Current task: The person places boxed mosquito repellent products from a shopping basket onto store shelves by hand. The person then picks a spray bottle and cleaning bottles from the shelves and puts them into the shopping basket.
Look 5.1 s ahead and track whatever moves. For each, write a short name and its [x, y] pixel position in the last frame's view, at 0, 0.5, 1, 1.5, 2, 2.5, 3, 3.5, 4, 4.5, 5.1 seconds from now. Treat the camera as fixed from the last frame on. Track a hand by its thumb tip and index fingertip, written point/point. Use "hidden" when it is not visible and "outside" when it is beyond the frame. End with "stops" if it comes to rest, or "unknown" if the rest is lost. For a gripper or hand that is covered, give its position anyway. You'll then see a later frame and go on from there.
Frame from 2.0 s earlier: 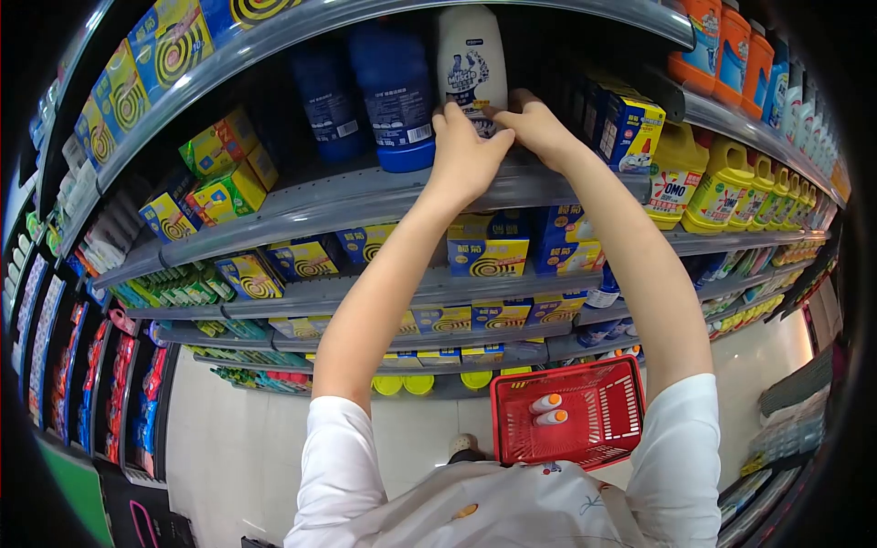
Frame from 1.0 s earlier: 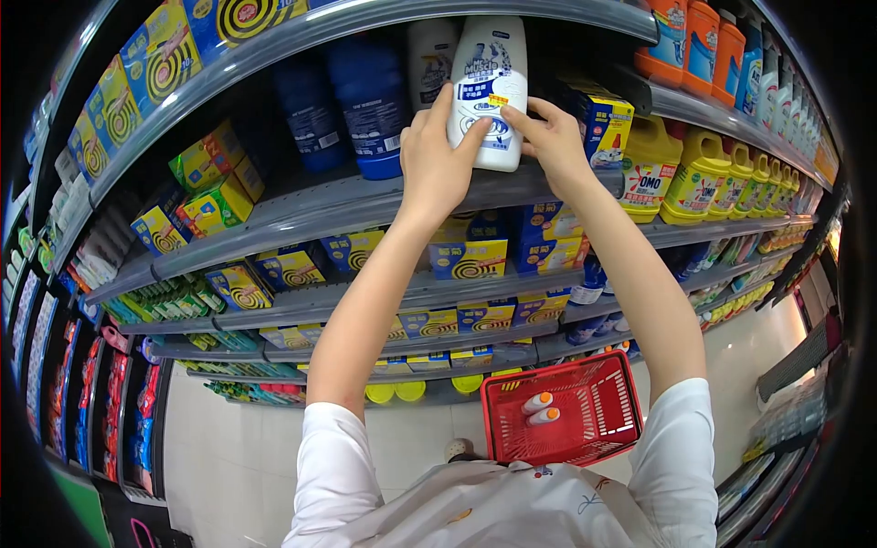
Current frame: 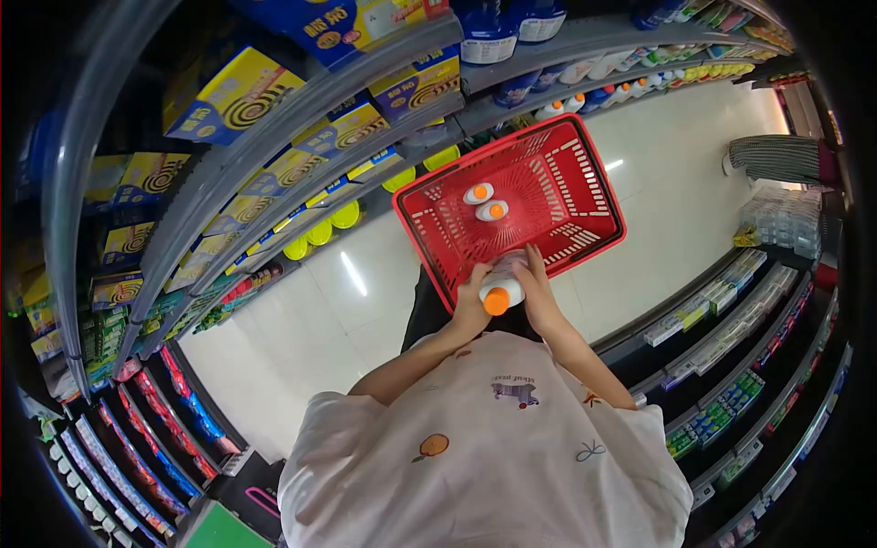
white cleaner bottle with orange cap: [503, 284] [504, 243] [500, 232] stops
white cleaner bottle with orange cap: hidden hidden hidden hidden hidden hidden hidden hidden [316, 209] [523, 279] [514, 263]
left hand: [503, 286]/[493, 267] [498, 253]/[491, 239] [490, 249]/[482, 236] [352, 246]/[364, 202] unknown
right hand: [513, 266]/[530, 244] [508, 230]/[502, 225] [512, 218]/[509, 220] [547, 133]/[407, 105] unknown

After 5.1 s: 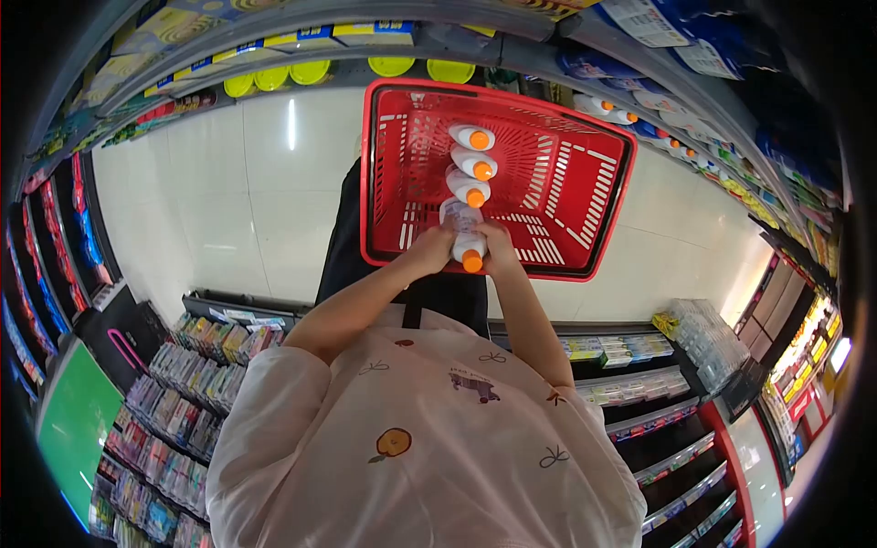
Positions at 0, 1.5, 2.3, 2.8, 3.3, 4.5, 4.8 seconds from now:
white cleaner bottle with orange cap: [466, 236] [466, 213] stops
white cleaner bottle with orange cap: hidden hidden hidden hidden hidden [572, 189] [529, 154]
left hand: [451, 253]/[448, 221] [415, 195]/[422, 164] unknown
right hand: [474, 223]/[469, 217] [623, 208]/[589, 181] unknown

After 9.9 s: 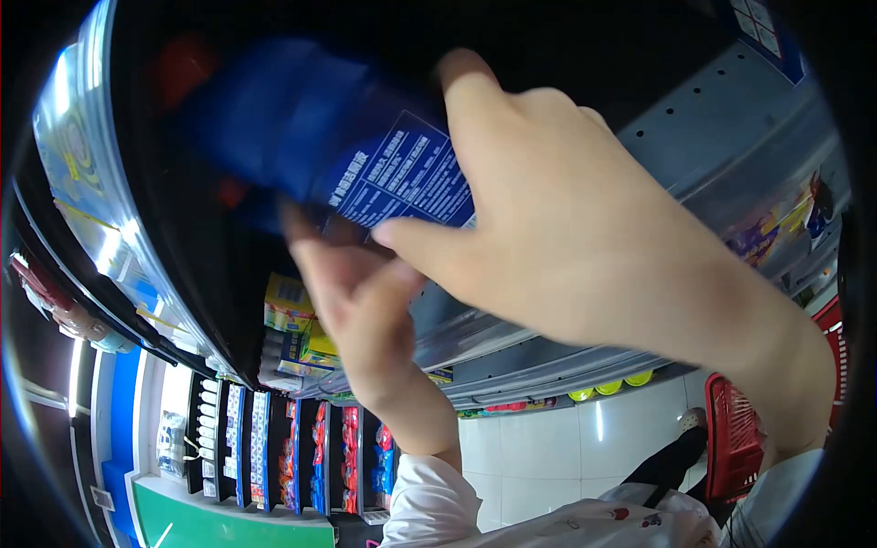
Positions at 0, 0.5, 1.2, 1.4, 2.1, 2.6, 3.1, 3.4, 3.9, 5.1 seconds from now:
blue cleaner bottle with red cap: [336, 148] [347, 155] [364, 294] [523, 502] hidden [800, 391] stops
blue cleaner bottle with red cap: [335, 174] [335, 174] [335, 174] [335, 174] [335, 174] [335, 174] [335, 174] [335, 174] [356, 198] [339, 121]
left hand: [400, 251]/[290, 170] [232, 118]/[177, 94] [118, 152]/[190, 64] [373, 517]/[244, 301] unknown
right hand: [424, 226]/[457, 103] [308, 152]/[357, 53] [88, 124]/[340, 113] unknown

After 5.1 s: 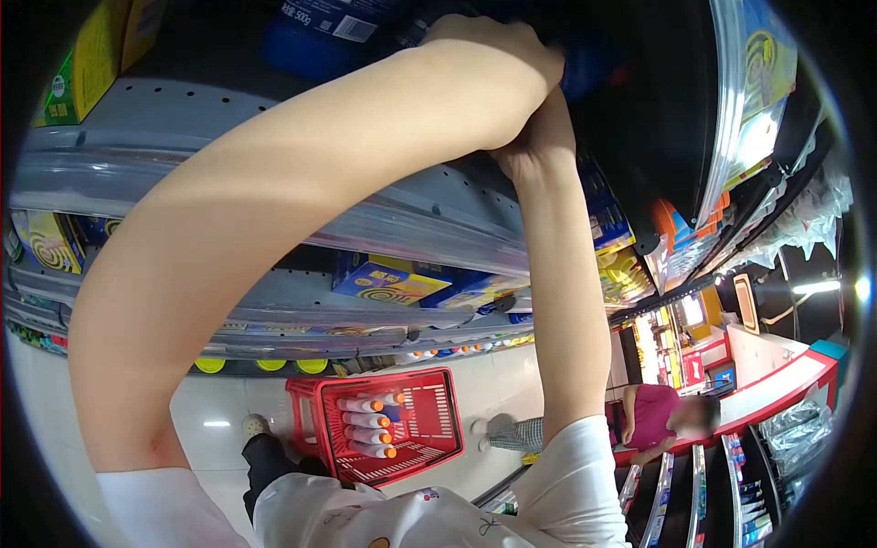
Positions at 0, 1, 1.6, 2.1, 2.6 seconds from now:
blue cleaner bottle with red cap: [548, 58] [533, 409] [434, 447] [400, 436] [440, 439]
left hand: [491, 97]/[548, 51] [526, 451]/[542, 410] [431, 443]/[424, 436] [394, 428]/[386, 425] [437, 431]/[439, 429]
right hand: [537, 59]/[508, 52] [521, 432]/[510, 387] [448, 442]/[437, 435] [405, 428]/[402, 426] [471, 401]/[449, 406]

